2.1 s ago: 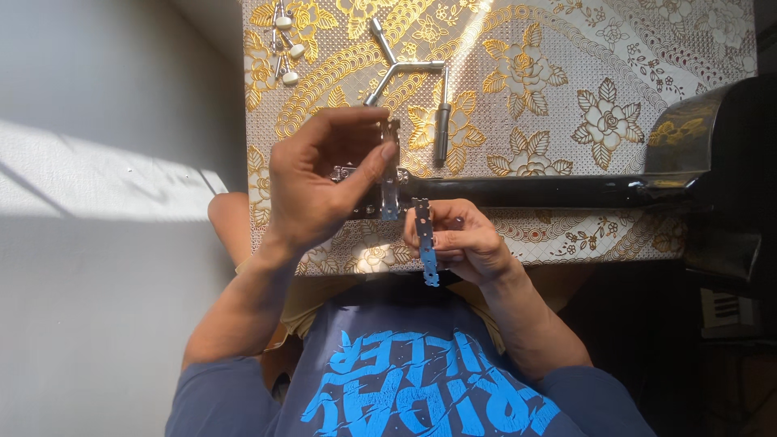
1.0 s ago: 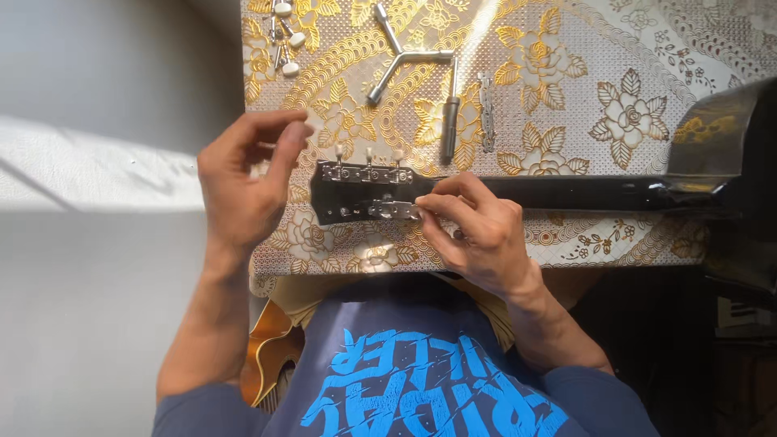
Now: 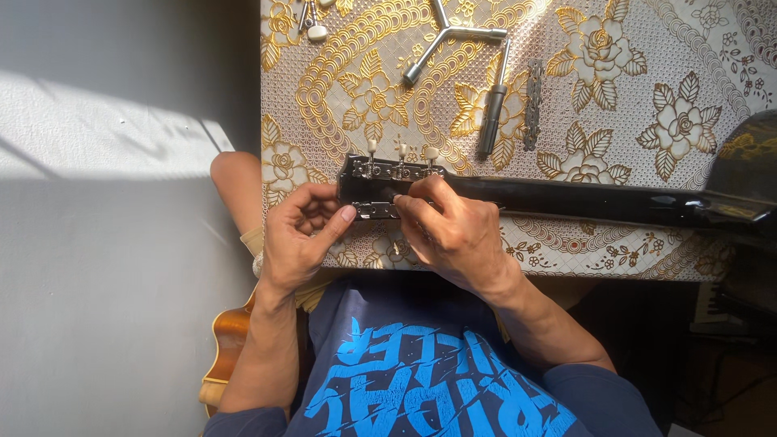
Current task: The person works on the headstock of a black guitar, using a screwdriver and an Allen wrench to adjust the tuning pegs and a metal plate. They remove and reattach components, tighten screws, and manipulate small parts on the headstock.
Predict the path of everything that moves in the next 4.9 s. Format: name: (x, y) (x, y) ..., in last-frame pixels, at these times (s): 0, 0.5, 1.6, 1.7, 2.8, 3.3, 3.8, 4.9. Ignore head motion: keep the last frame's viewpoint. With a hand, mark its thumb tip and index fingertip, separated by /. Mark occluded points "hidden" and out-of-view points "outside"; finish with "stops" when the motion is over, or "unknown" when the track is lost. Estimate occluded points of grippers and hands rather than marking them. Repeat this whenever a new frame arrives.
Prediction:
right hand: (404, 207)/(397, 207) (403, 208)/(395, 201) (400, 199)/(394, 192) (400, 199)/(392, 191) (452, 201)/(449, 182) (448, 196)/(443, 193) stops

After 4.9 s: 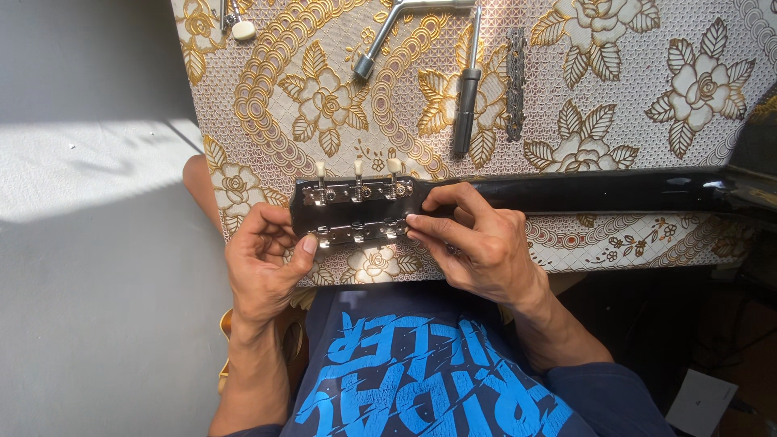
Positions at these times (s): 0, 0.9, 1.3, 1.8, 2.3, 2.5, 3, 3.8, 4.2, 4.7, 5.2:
shiny metal tuner plate: (358, 233) (355, 224) (335, 221) (329, 219) (345, 214) (344, 216) (348, 214) (343, 214) (332, 233) (326, 312) (277, 409)
right hand: (417, 224)/(411, 225) (417, 222)/(413, 230) (418, 220)/(411, 228) (415, 222)/(410, 230) (418, 223)/(412, 231) (417, 222)/(413, 230) (419, 222)/(411, 227) (418, 222)/(409, 228) (418, 222)/(409, 228) (412, 236)/(407, 240) (366, 252)/(358, 252)

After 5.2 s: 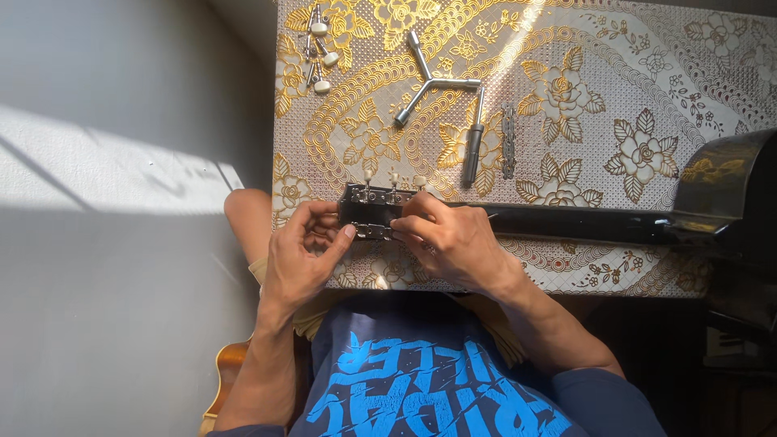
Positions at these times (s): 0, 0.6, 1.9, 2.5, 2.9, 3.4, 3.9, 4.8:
dark metal tuner plate: (509, 142) (509, 142) (509, 142) (548, 149) hidden hidden hidden hidden
shiny metal tuner plate: (381, 232) (382, 241) (306, 50) (297, 71) stops
left hand: (351, 227)/(337, 209) (372, 248)/(356, 236) (300, 16)/(288, 28) (365, 177)/(359, 156) (346, 197)/(337, 169) (253, 223)/(233, 194) (352, 235)/(346, 203) (365, 228)/(378, 228)
right hand: (402, 231)/(397, 227) (381, 233)/(380, 238) (535, 186)/(544, 183) (555, 187)/(566, 176) (500, 292)/(503, 289) (498, 219)/(500, 212) (543, 317)/(512, 303) (522, 161)/(523, 158)

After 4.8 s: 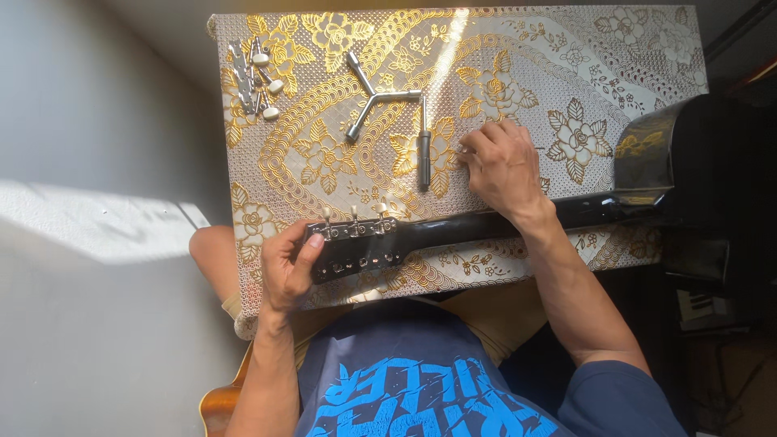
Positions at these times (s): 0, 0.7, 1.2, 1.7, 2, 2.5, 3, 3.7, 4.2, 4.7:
black-handled screwdriver: (424, 148) (420, 154) (299, 217) (296, 223) (294, 230) (294, 206) (295, 214) (289, 236) (294, 242) (294, 240)
left hand: (318, 234)/(333, 233) (303, 231)/(325, 232) (303, 229)/(323, 233) (305, 228)/(320, 235) (305, 226)/(320, 235) (313, 219)/(326, 226) (315, 223)/(327, 224) (317, 225)/(322, 232) (331, 234)/(323, 227) (329, 233)/(296, 190)
right hand: (462, 152)/(462, 149) (437, 156)/(448, 126) (361, 225)/(369, 190) (347, 232)/(356, 197) (339, 240)/(345, 211) (330, 226)/(333, 203) (334, 214)/(337, 197) (345, 223)/(346, 212) (340, 239)/(345, 226) (340, 228)/(343, 219)

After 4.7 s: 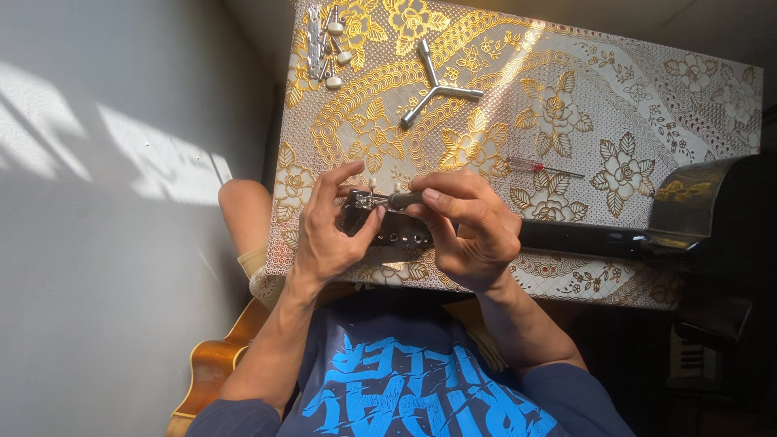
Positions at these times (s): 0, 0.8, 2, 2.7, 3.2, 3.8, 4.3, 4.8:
left hand: (379, 211)/(359, 162) (382, 211)/(384, 170) (381, 211)/(383, 172) (379, 210)/(383, 172) (380, 211)/(384, 174) (378, 212)/(379, 170) stops

